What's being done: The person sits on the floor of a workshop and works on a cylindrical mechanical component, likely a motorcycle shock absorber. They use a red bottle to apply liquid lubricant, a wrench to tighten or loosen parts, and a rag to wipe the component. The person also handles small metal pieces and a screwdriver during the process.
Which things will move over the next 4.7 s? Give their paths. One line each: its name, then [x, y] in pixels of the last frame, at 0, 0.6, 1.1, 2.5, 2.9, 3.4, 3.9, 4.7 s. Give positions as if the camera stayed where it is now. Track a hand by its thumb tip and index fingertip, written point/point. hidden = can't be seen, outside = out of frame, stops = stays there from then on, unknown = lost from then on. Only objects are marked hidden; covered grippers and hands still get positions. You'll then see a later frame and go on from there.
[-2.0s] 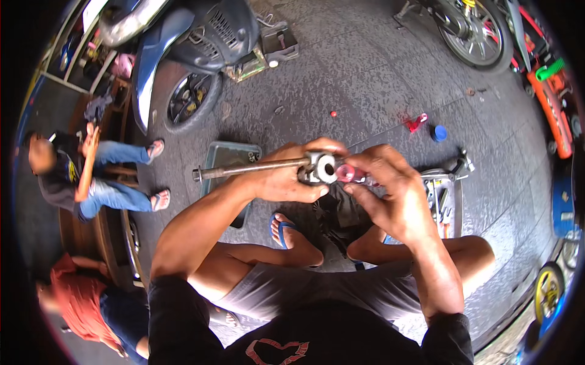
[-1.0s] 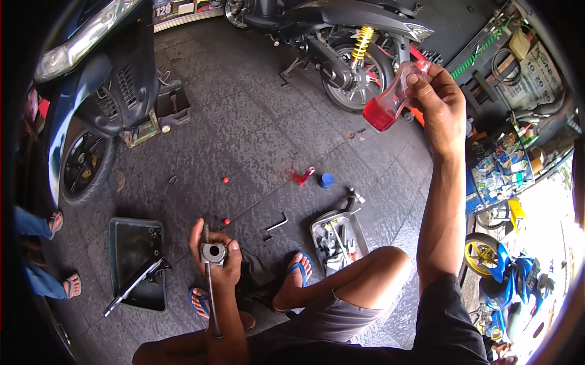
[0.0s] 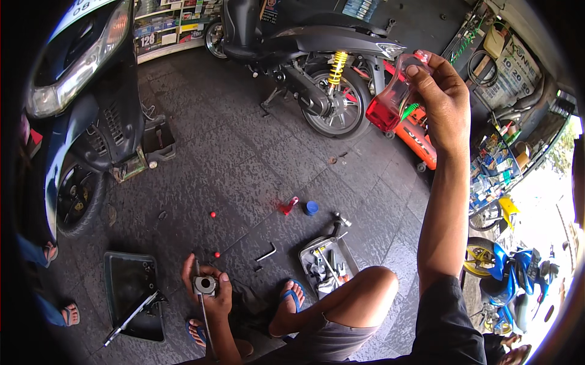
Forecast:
motorcycle fork shock absorber with long cross bolt: [205, 286] [210, 285] [244, 270] [182, 297] stops
clear bottle of red oil: [396, 93] [395, 100] [331, 199] [218, 283] [214, 284] [211, 284] stops
left hand: [224, 273]/[190, 255] [231, 272]/[196, 255] [259, 272]/[240, 238] [212, 302]/[217, 279] [213, 305]/[214, 284] [205, 302]/[209, 287] [206, 305]/[208, 290] [207, 309]/[205, 293]
right hand: [411, 68]/[412, 58] [411, 74]/[412, 62] [339, 194]/[344, 172] [241, 294]/[232, 279] [239, 296]/[231, 281] [238, 297]/[229, 282] [237, 297]/[230, 283] [235, 300]/[229, 287]

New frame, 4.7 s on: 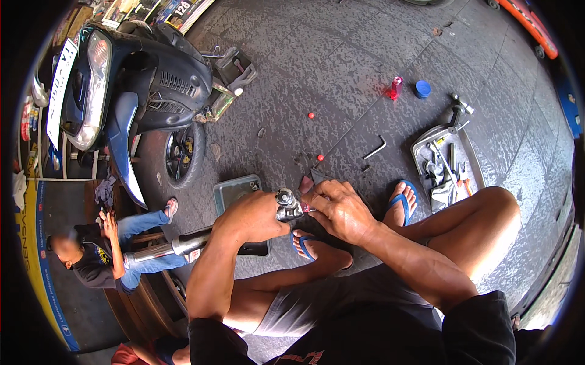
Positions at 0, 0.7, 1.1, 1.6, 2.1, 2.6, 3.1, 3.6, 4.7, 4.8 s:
motorcycle fork shock absorber with long cross bolt: [253, 221] [257, 219] [301, 197] [269, 193] [265, 215] [262, 220] [287, 215] [304, 202] [320, 215] [320, 214]
clear bottle of red oil: [307, 193] [309, 192] [333, 192] [361, 115] [425, 111] [416, 115] stops
small dark bolt: [366, 168] [366, 168] [366, 168] [366, 168] [366, 168] [366, 168] [348, 151] [319, 124] [290, 209] [296, 214]
left hand: [281, 227]/[284, 208] [289, 223]/[296, 200] [310, 214]/[321, 191] [291, 176]/[259, 157] [286, 191]/[246, 176] [283, 194]/[246, 178] [305, 194]/[275, 184] [320, 187]/[298, 185] [337, 198]/[317, 195] [337, 198]/[318, 195]
right hand: [315, 214]/[307, 200] [322, 213]/[311, 196] [335, 204]/[322, 185] [414, 87]/[414, 77] [450, 101]/[456, 96] [457, 79]/[471, 71] [373, 160]/[383, 171] [328, 116]/[331, 115] [301, 218]/[288, 198] [304, 224]/[290, 205]

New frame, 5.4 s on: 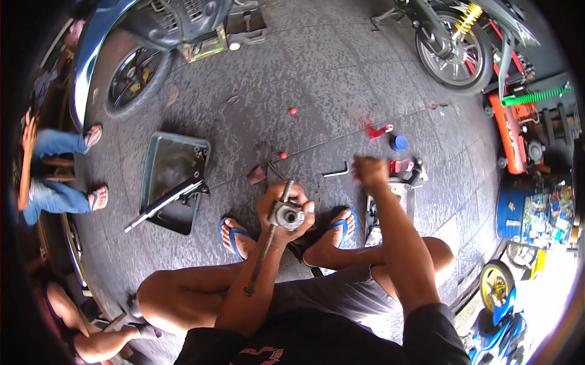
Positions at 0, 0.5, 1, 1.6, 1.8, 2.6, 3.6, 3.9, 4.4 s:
motorcycle fork shock absorber with long cross bolt: [286, 215] [285, 205] [308, 190] [314, 191] [314, 191] [326, 187] stops
small dark bolt: [290, 217] [285, 205] hidden hidden hidden hidden hidden hidden hidden
L-shaped Allen key: [338, 172] [329, 174] [338, 178] [334, 203] [296, 207] [324, 213] [297, 205] [326, 188] [337, 199]
left hand: [314, 204]/[295, 193] [307, 196]/[292, 187] [328, 198]/[312, 176] [336, 201]/[315, 180] [332, 198]/[313, 180] [338, 193]/[322, 180] [334, 188]/[318, 179] [335, 190]/[320, 178] [338, 191]/[320, 179]
right hand: [354, 155]/[353, 165] [334, 163]/[332, 168] [326, 191]/[330, 171] [318, 208]/[325, 190] [316, 252]/[301, 205] [343, 237]/[323, 204] [314, 208]/[326, 175] [329, 202]/[322, 185] [313, 205]/[319, 183]

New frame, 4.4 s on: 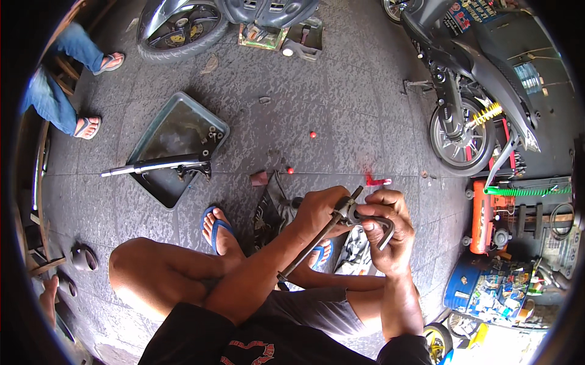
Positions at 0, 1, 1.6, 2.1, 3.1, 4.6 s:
L-shaped Allen key: [383, 224] [383, 225] [382, 225] [386, 226] [387, 221] [379, 210]

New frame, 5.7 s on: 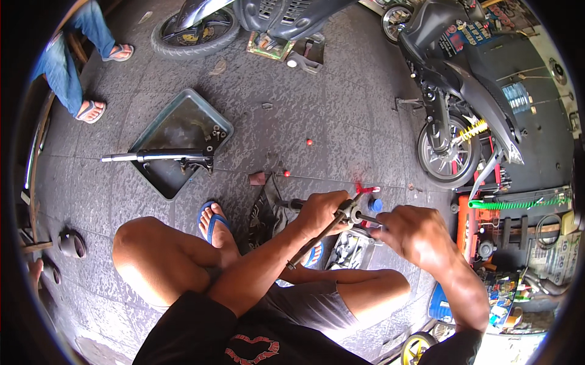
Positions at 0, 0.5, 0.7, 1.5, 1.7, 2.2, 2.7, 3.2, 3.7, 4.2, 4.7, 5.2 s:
motorcycle fork shock absorber with long cross bolt: [344, 211] [346, 218] [345, 222] [328, 195] [313, 196] [321, 204] [299, 206] [295, 215] [305, 225] [348, 213] [343, 208] [351, 216]
L-shaped Allen key: [371, 220] [377, 225] [381, 228] [336, 167] [313, 188] [337, 215] [303, 218] [304, 233] [307, 240] [361, 222] [347, 218] [363, 229]
T-handle socket wrench: hidden hidden hidden hidden hidden hidden [372, 295] [355, 286] [353, 291] [373, 285] [361, 280] [369, 285]
left hand: [348, 221]/[343, 208] [352, 225]/[346, 214] [354, 225]/[350, 215] [322, 212]/[319, 177] [304, 217]/[311, 180] [308, 220]/[320, 187] [294, 230]/[290, 189] [286, 237]/[287, 197] [309, 250]/[308, 211] [354, 229]/[350, 203] [351, 223]/[347, 200] [360, 225]/[358, 205]
right hand: [382, 232]/[383, 219] [390, 216]/[389, 203] [393, 206]/[385, 206] [385, 229]/[378, 229] [333, 276]/[333, 277] [377, 293]/[372, 292] [406, 332]/[392, 326] [396, 323]/[383, 320] [397, 326]/[384, 326] [389, 330]/[373, 334] [386, 325]/[373, 326] [381, 338]/[366, 338]

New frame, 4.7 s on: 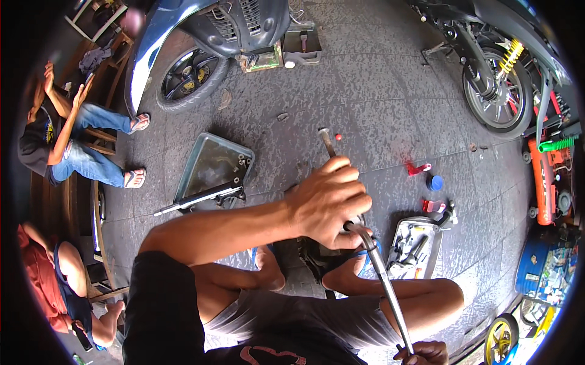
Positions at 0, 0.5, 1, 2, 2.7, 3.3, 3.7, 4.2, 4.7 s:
motorcycle fork shock absorber with long cross bolt: [350, 222] [367, 227] [368, 220] [355, 242] [350, 231] [341, 220] [332, 199] [356, 222] [369, 227]
L-shaped Allen key: [359, 232] [389, 238] [393, 224] [375, 257] [370, 244] [369, 235] [368, 199] [391, 236] [405, 240]
T-handle socket wrench: [391, 299] [409, 300] [425, 298] [418, 359] [407, 354] [380, 331] [392, 285] [401, 309] [409, 310]
left hand: [364, 238]/[354, 210] [381, 236]/[374, 211] [389, 229]/[374, 205] [358, 264]/[336, 229] [349, 251]/[336, 227] [340, 236]/[328, 251] [323, 217]/[314, 237] [342, 249]/[335, 274] [359, 255]/[332, 277]
right hand: [411, 355]/[397, 354] outside/[395, 363] [427, 352]/[414, 339] [399, 269]/[393, 279] [382, 256]/[378, 272] [368, 272]/[359, 272] [391, 345]/[371, 337] [393, 360]/[372, 355] [405, 339]/[396, 318]

